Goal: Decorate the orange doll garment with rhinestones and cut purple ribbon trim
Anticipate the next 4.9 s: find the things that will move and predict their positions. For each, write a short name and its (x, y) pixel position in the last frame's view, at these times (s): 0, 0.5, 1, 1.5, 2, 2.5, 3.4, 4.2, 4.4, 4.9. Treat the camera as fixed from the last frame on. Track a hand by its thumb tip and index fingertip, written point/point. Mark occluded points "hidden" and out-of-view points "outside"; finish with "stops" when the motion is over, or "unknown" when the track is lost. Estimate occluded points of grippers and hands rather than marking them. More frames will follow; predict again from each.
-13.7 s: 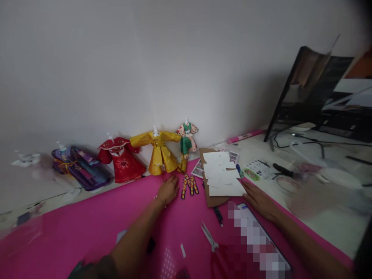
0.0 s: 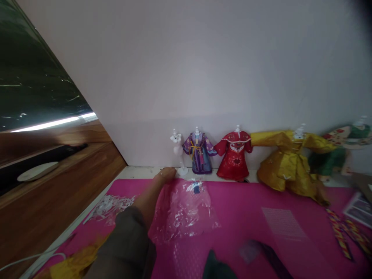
clear rhinestone sticker sheet: (281, 222) (281, 222) (281, 222) (281, 222) (281, 222) (274, 212) (279, 239) outside outside hidden
left hand: (176, 178)/(176, 175) (175, 177)/(175, 173) outside outside (278, 213)/(270, 204) (271, 200)/(264, 194) (277, 225)/(279, 225) unknown

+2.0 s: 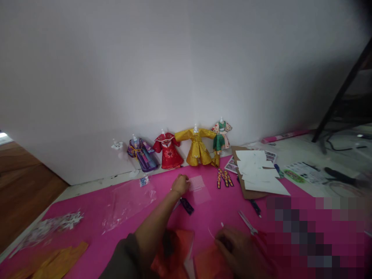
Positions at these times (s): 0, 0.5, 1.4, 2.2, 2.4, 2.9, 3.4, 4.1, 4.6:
clear rhinestone sticker sheet: (197, 184) (196, 183) (183, 193) (193, 265) (193, 268) (194, 272) (192, 266) (197, 272) (197, 273)
short rhinestone strip: (212, 234) (209, 235) (224, 227) (218, 239) (216, 245) (219, 248) (227, 270) outside outside
left hand: (192, 182)/(190, 178) (193, 176)/(191, 174) (179, 186)/(183, 186) outside/(195, 267) outside/(193, 270) outside/(194, 278) outside/(193, 267) outside/(198, 271) outside/(197, 272)
right hand: (218, 239)/(218, 247) (219, 243)/(217, 249) (227, 239)/(226, 234) (213, 271)/(221, 248) (211, 278)/(218, 253) outside/(222, 257) outside outside outside

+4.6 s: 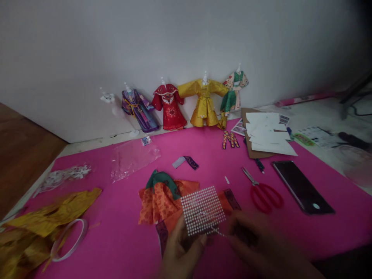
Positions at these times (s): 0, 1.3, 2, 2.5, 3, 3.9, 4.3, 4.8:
left hand: (208, 233)/(204, 210) (211, 231)/(201, 214) (209, 229)/(199, 219) (210, 231)/(199, 219) (213, 232)/(201, 223) (213, 227)/(203, 214) (218, 229)/(206, 217) (219, 229)/(207, 217)
right hand: (230, 237)/(226, 242) (228, 234)/(228, 240) (228, 234)/(230, 239) (230, 234)/(234, 235) (228, 226)/(232, 238) (224, 226)/(228, 238) (219, 227)/(227, 236) (220, 228)/(229, 236)

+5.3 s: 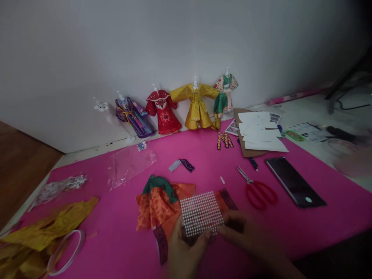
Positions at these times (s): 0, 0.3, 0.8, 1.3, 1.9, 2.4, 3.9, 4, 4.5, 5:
clear rhinestone sticker sheet: (202, 215) (200, 214) (199, 213) (202, 212) (200, 215) (201, 215) (213, 249) (213, 249) (205, 243) (216, 234)
left hand: (211, 226)/(199, 215) (210, 225)/(200, 221) (210, 225)/(201, 218) (197, 223)/(199, 213) (208, 227)/(198, 215) (211, 226)/(199, 215) (216, 244)/(217, 247) (214, 242)/(217, 248) (204, 222)/(200, 229) (205, 216)/(204, 223)
right hand: (215, 228)/(217, 234) (218, 221)/(221, 236) (219, 221)/(220, 232) (216, 220)/(224, 228) (217, 224)/(222, 232) (215, 225)/(218, 233) (219, 231)/(227, 236) (217, 230)/(228, 236) (213, 206)/(211, 196) (217, 217)/(220, 222)

